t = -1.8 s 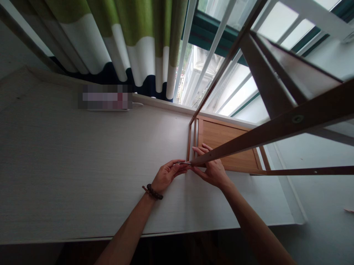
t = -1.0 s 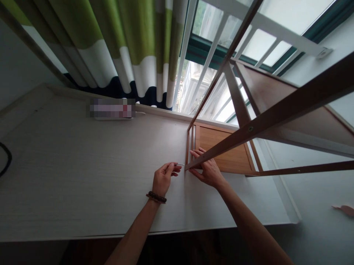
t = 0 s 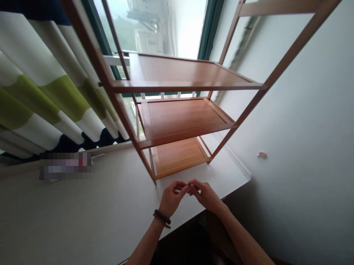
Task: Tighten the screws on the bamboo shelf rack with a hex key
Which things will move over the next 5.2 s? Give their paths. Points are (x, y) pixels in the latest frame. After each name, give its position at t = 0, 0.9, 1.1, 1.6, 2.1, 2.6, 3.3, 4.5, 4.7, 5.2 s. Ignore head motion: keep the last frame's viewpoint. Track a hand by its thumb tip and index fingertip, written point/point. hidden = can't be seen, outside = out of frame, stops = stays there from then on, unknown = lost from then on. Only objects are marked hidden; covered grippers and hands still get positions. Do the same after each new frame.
bamboo shelf rack: (183, 118) (168, 115) (165, 116) (147, 121) (151, 120) (151, 120) (147, 125) (155, 122) stops
metal hex key: (188, 185) (221, 156) (219, 155) (209, 157) (208, 162) (204, 161) (194, 134) (189, 133) stops
left hand: (188, 187)/(187, 186) (215, 158)/(212, 153) (213, 158)/(209, 152) (198, 162)/(198, 156) (194, 173)/(192, 171) (192, 170)/(192, 171) (187, 137)/(182, 135) stops
right hand: (190, 189)/(186, 188) (223, 156)/(219, 159) (221, 154)/(216, 157) (210, 159)/(207, 159) (209, 165)/(206, 160) (203, 156)/(202, 159) (197, 133)/(195, 135) (191, 133)/(189, 134) stops

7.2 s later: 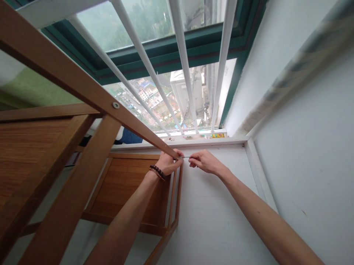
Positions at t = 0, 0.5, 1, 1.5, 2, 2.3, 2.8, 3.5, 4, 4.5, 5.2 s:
bamboo shelf rack: (75, 166) (74, 162) (73, 161) (72, 163) (72, 164) (72, 164) (70, 162) (68, 166) (44, 176) (20, 185) (20, 185)
metal hex key: (187, 157) (188, 158) (186, 158) (186, 157) (186, 158) (187, 158) (186, 157) (186, 158) (186, 157) (195, 161) (188, 220)
left hand: (181, 160)/(183, 159) (183, 159)/(182, 159) (180, 163)/(176, 163) (179, 161)/(176, 163) (179, 161)/(176, 164) (179, 161)/(177, 164) (179, 160)/(178, 161) (179, 160)/(177, 161) (179, 160)/(177, 162) (169, 183)/(173, 170) (163, 227)/(175, 216)
right hand: (191, 160)/(191, 167) (189, 161)/(186, 162) (190, 155)/(187, 162) (189, 155)/(188, 159) (190, 153)/(189, 160) (190, 152)/(190, 166) (190, 153)/(192, 168) (189, 155)/(192, 169) (188, 155)/(192, 168) (198, 163)/(194, 166) (193, 223)/(190, 218)

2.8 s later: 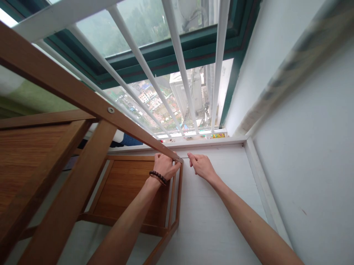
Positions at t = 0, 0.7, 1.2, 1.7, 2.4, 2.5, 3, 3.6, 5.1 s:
bamboo shelf rack: (72, 166) (71, 170) (48, 179) (25, 188) (25, 188) (25, 188) (51, 176) (53, 177) (62, 177)
metal hex key: (186, 158) (185, 159) (185, 158) (195, 161) (189, 220) (189, 223) (187, 224) (182, 229) (184, 237)
left hand: (179, 161)/(178, 162) (179, 161)/(177, 162) (179, 161)/(177, 163) (169, 184)/(173, 171) (164, 227)/(176, 217) (164, 228)/(180, 218) (168, 228)/(177, 225) (173, 228)/(175, 228) (187, 231)/(167, 218)
right hand: (189, 154)/(192, 169) (188, 155)/(192, 170) (187, 155)/(191, 169) (197, 163)/(193, 167) (194, 223)/(191, 218) (192, 226)/(190, 224) (194, 227)/(193, 232) (187, 233)/(186, 235) (188, 238)/(189, 251)

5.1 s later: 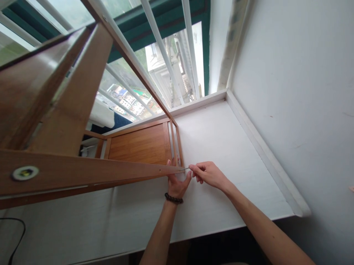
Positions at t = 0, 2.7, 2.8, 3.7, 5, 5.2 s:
bamboo shelf rack: (64, 121) (36, 123) (35, 125) (36, 123) (37, 124) (30, 124)
left hand: (190, 172)/(171, 161) (187, 167)/(180, 159) (187, 167)/(181, 159) stops

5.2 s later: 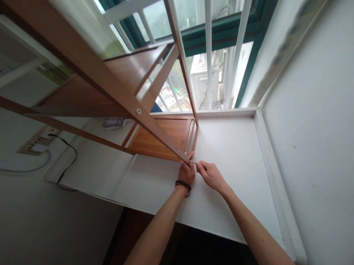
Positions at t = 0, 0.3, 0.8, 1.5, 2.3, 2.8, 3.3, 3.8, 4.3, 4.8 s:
bamboo shelf rack: (113, 92) (111, 94) (73, 78) (73, 78) (73, 78) (75, 77) (80, 85) (84, 88) (80, 84) (83, 86)
metal hex key: (194, 163) (211, 155) (201, 128) (156, 126) (191, 102) (190, 85) (175, 89) (181, 98) (178, 100) (175, 102)
left hand: (192, 162)/(191, 153) (193, 164)/(190, 153) (167, 163)/(174, 157) (117, 149)/(122, 147) (152, 135)/(116, 89) (176, 117)/(139, 82) (171, 115)/(144, 85) (170, 116)/(151, 90) (170, 116)/(156, 93) (170, 113)/(149, 89)
right hand: (196, 164)/(200, 174) (216, 154)/(212, 164) (208, 130)/(199, 139) (168, 136)/(169, 162) (204, 95)/(195, 123) (203, 82)/(199, 111) (185, 77)/(185, 108) (196, 93)/(191, 118) (193, 96)/(191, 121) (193, 100)/(191, 118)

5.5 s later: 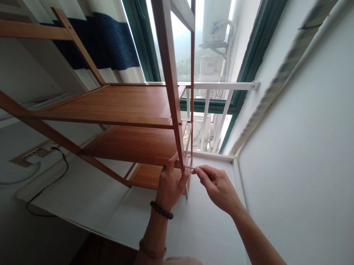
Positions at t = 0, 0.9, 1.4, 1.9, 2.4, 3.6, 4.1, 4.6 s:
right hand: (198, 170)/(193, 178) (201, 167)/(201, 169) (200, 168)/(199, 167) (201, 169)/(198, 171) (200, 164)/(198, 167) (203, 164)/(204, 184) (203, 178)/(198, 168) (203, 163)/(200, 163)

